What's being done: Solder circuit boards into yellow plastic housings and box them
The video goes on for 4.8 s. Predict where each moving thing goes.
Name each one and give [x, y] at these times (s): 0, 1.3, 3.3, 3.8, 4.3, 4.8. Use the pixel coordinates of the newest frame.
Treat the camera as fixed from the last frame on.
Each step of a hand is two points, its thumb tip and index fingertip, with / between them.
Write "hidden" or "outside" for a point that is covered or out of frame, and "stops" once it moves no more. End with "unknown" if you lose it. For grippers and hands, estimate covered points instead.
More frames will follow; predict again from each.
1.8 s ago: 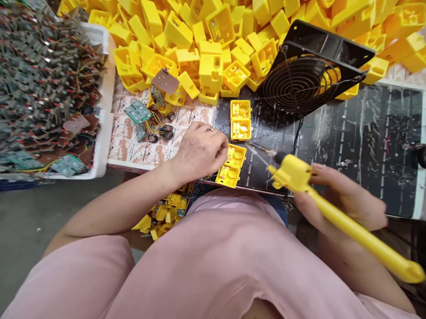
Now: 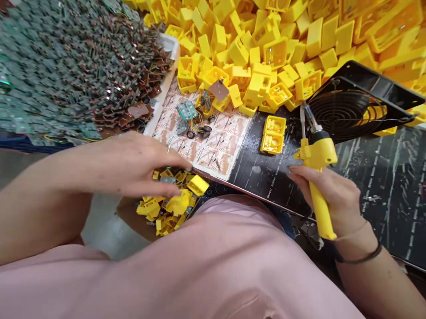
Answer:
yellow soldering gun: [318, 173] [389, 210] [355, 219] [351, 198] [297, 171] [296, 167]
yellow plastic housing: [272, 143] [272, 143] [272, 143] [272, 143] [271, 166] [271, 166]
small wired circuit board: [219, 90] hidden hidden [255, 160] [255, 167] hidden
left hand: [196, 171]/[190, 149] [258, 150]/[257, 153] [262, 152]/[256, 153] [263, 149]/[262, 152] [263, 156]/[262, 162] [264, 159]/[263, 163]
right hand: [288, 170]/[287, 166] [425, 226]/[401, 191] [331, 213]/[346, 192] [312, 197]/[324, 178] [268, 178]/[276, 168] [277, 169]/[273, 162]

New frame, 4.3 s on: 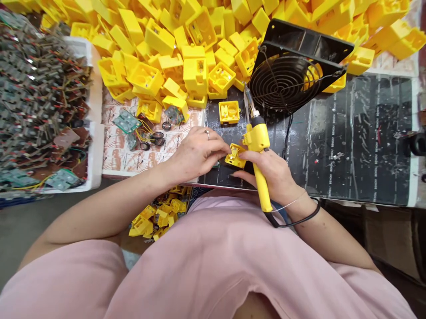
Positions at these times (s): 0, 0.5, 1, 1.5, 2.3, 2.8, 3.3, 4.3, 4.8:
yellow soldering gun: [258, 155] [254, 152] [306, 181] [311, 186] [319, 193] [313, 185] [294, 168] [256, 160] [262, 143]
yellow plastic housing: [229, 112] [229, 112] [229, 112] [229, 112] [229, 112] [229, 112] [229, 112] [231, 166] [233, 167]
yellow plastic housing: [176, 106] [176, 106] [176, 106] [176, 106] [176, 106] [176, 106] [195, 121] [228, 148] [227, 146]
small wired circuit board: [174, 115] [174, 115] [174, 115] [174, 115] [174, 115] [174, 115] [193, 122] [230, 136] [223, 138]
left hand: [224, 149]/[227, 154] [225, 152]/[227, 154] [224, 154]/[222, 158] [223, 154]/[222, 156] [225, 155]/[228, 147] [208, 154]/[211, 155] [189, 108]/[175, 90] [225, 147]/[232, 122] [205, 106]/[213, 113]
right hand: [235, 169]/[237, 158] [238, 159]/[229, 153] [275, 196]/[281, 156] unknown

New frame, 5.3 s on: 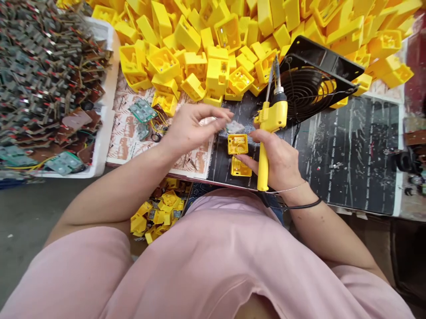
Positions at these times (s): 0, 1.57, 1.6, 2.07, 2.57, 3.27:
yellow soldering gun: [268, 133] [308, 214] [307, 214] [307, 216] [311, 214] [318, 211]
left hand: [232, 118]/[231, 123] [227, 168]/[224, 172] stops
right hand: [235, 154]/[247, 134] [286, 207]/[297, 210] [285, 207]/[296, 210] [281, 210]/[296, 216] unknown

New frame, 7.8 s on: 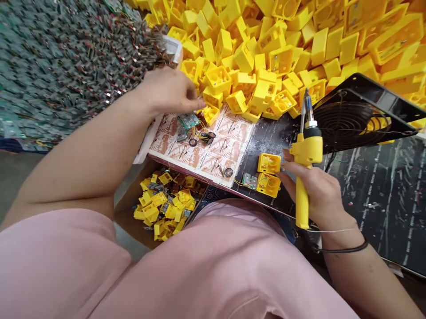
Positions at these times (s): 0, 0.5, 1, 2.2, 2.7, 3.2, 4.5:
yellow soldering gun: [305, 166] [290, 156] [385, 208] [332, 218] [341, 220] [352, 220] [352, 226]
small wired circuit board: [188, 120] [203, 62] hidden hidden hidden hidden hidden
left hand: [201, 96]/[189, 100] [242, 33]/[230, 52] [258, 157]/[258, 157] [258, 157]/[254, 159] [259, 157]/[253, 157] [259, 155]/[252, 156] [259, 163]/[253, 165]
right hand: [282, 171]/[278, 167] [266, 166]/[266, 158] [353, 214]/[401, 174] [302, 207]/[322, 214] [312, 206]/[327, 214] [322, 206]/[328, 209] [325, 215]/[329, 207]

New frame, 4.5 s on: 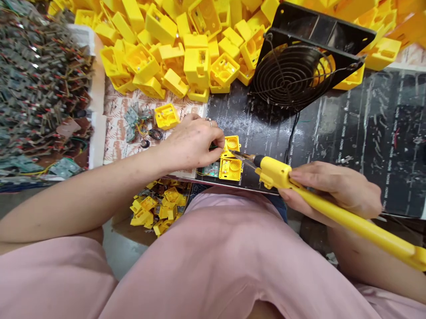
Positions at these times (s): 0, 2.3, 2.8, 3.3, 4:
yellow soldering gun: [303, 193] [303, 175] [250, 147] [261, 148] [260, 151]
yellow plastic housing: [166, 116] [234, 156] [228, 159] [233, 159] [233, 164]
small wired circuit board: hidden [166, 132] [149, 95] [168, 66] hidden
left hand: [218, 147]/[216, 150] [227, 149]/[226, 132] [161, 113]/[159, 111] [189, 84]/[186, 75] [201, 149]/[201, 150]
right hand: [278, 187]/[283, 177] [277, 184]/[299, 152] [234, 164]/[227, 155] [237, 166]/[236, 151] [236, 180]/[237, 159]

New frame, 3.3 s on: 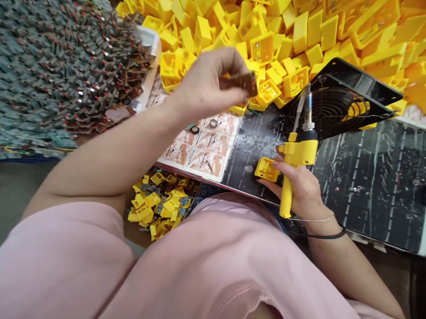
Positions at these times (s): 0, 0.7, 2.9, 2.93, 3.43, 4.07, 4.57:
yellow soldering gun: [294, 165] [292, 167] [351, 210] [345, 206] [287, 168] [292, 170] [288, 164]
small wired circuit board: [242, 83] hidden [244, 173] [243, 173] [244, 172] [248, 169] hidden
left hand: [247, 99]/[243, 91] [233, 155]/[229, 156] [250, 140]/[234, 146] [249, 142]/[231, 148] [244, 149]/[242, 151] [253, 154]/[250, 156] [250, 159]/[246, 163]
right hand: [262, 177]/[271, 163] [261, 189]/[269, 170] [318, 222]/[325, 195] [314, 219]/[316, 195] [260, 181]/[265, 168] [261, 182]/[271, 168] [260, 183]/[267, 165]

